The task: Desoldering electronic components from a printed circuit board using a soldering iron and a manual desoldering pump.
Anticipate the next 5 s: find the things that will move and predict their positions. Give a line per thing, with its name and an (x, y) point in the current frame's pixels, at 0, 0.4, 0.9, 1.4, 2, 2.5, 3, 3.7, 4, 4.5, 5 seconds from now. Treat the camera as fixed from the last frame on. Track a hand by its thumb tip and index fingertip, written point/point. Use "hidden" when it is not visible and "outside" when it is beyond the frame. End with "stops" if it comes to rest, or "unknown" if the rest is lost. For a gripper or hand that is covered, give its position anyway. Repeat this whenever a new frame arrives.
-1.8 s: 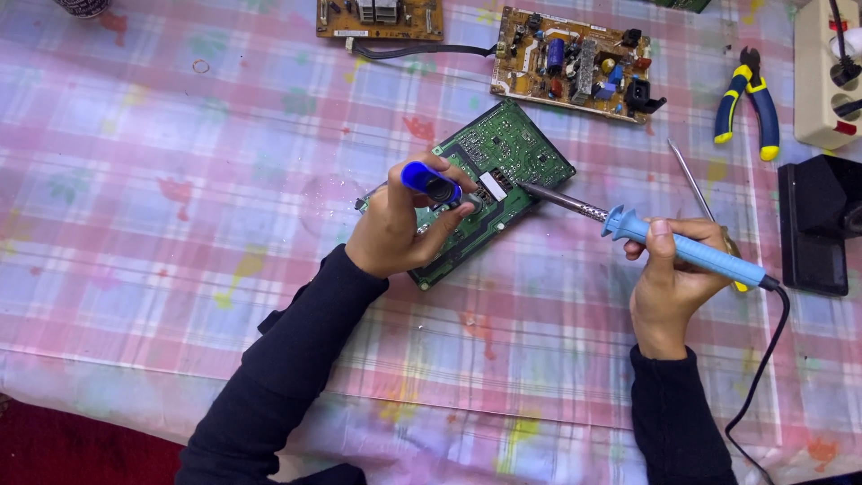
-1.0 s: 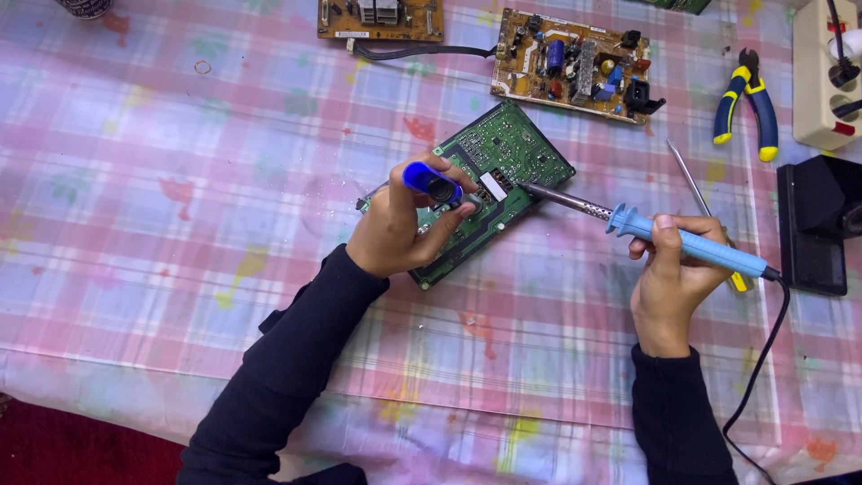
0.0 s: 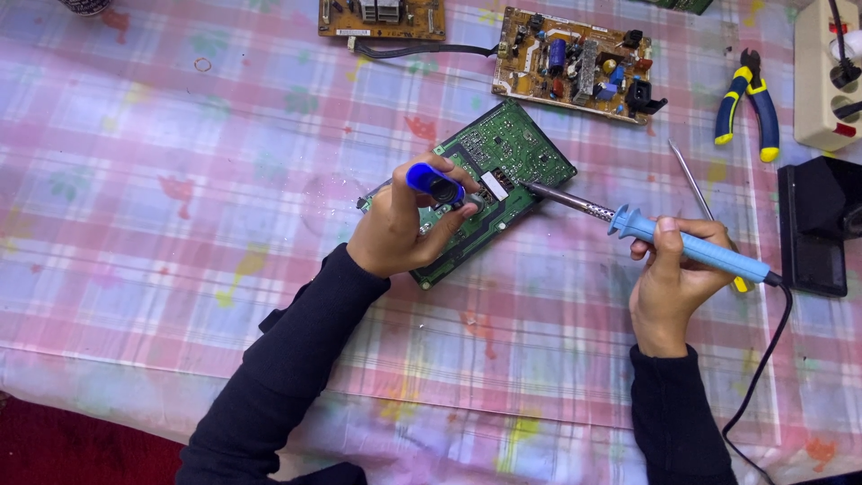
light blue soldering iron: (653, 232) (651, 230) (652, 229) (651, 229) (648, 245) (648, 245) (648, 245) (635, 192) (662, 214) stops
blue desoldering pump: (442, 187) (442, 188) (442, 188) (443, 190) (435, 205) (434, 202) (433, 202) (426, 188) stops
right hand: (669, 220)/(677, 231) (667, 219)/(675, 232) (667, 216)/(673, 230) (667, 216)/(672, 231) (659, 226)/(658, 244) (658, 227)/(658, 244) (657, 226)/(657, 243) (624, 167)/(635, 183) (679, 201)/(686, 216) (675, 202)/(683, 219) (672, 209)/(675, 215)

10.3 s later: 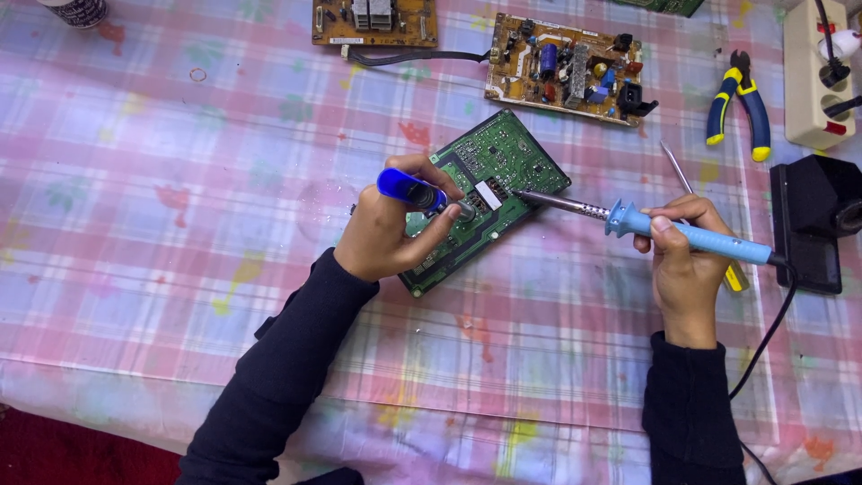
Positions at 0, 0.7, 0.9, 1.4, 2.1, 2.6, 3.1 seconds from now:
light blue soldering iron: (646, 225) (650, 232) (651, 233) (650, 233) (650, 234) (651, 201) (608, 121)
right hand: (658, 218)/(660, 222) (667, 220)/(668, 229) (669, 218)/(669, 232) (667, 217)/(670, 236) (669, 217)/(669, 237) (660, 180)/(667, 193) (577, 135)/(590, 130)

